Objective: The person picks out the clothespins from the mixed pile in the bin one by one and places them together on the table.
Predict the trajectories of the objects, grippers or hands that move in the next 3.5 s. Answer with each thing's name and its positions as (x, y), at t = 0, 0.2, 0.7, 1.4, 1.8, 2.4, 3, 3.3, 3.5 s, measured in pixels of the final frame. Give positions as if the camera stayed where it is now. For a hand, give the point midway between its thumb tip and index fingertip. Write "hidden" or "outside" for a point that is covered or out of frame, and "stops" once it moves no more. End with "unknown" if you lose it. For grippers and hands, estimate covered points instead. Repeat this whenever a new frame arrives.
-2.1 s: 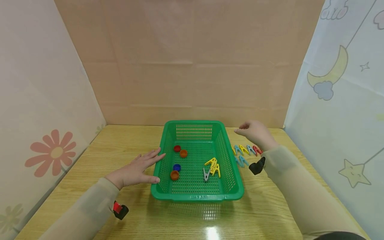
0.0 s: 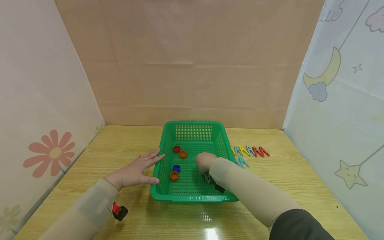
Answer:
gray clothespin: (207, 177) (207, 177) (199, 176) (199, 175) (196, 174) (192, 171) (185, 161) (181, 155) hidden
right hand: (204, 173) (206, 173) (200, 175) (197, 173) (201, 180) (202, 173) (189, 164) (186, 159) unknown

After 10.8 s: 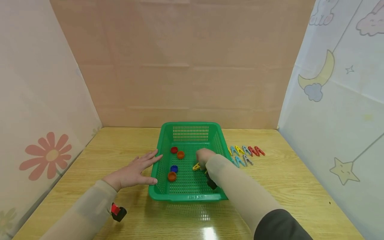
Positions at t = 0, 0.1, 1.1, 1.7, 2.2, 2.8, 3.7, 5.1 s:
yellow clothespin: (197, 167) (196, 167) (192, 166) (187, 162) (184, 155) (186, 150) (200, 139) (248, 144)
right hand: (202, 167) (202, 168) (198, 169) (193, 165) (190, 159) (191, 153) (206, 141) (254, 148)

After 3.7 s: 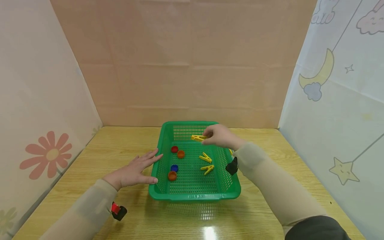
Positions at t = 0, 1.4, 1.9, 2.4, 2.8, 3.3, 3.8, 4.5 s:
yellow clothespin: (199, 138) (247, 143) (253, 149) (255, 154) (256, 157) (256, 158) stops
right hand: (205, 141) (253, 147) (259, 154) (263, 160) (265, 164) (264, 166) (262, 166) (262, 162)

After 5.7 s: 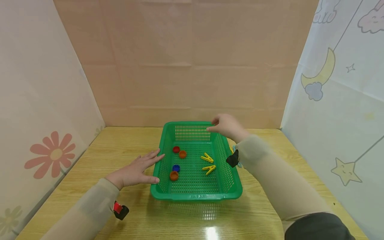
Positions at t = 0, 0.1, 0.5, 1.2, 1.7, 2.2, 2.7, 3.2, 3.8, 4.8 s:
yellow clothespin: (208, 158) (208, 158) (208, 158) (208, 158) (205, 160) (202, 161) (199, 159) (198, 159) hidden (195, 157)
right hand: (212, 127) (207, 128) (196, 135) (202, 156) (202, 160) (201, 158) (202, 158) (200, 160) (200, 158) (203, 162)

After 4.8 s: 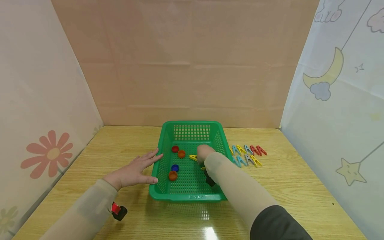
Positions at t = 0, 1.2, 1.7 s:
yellow clothespin: (194, 157) (190, 149) hidden
right hand: (202, 162) (197, 154) unknown

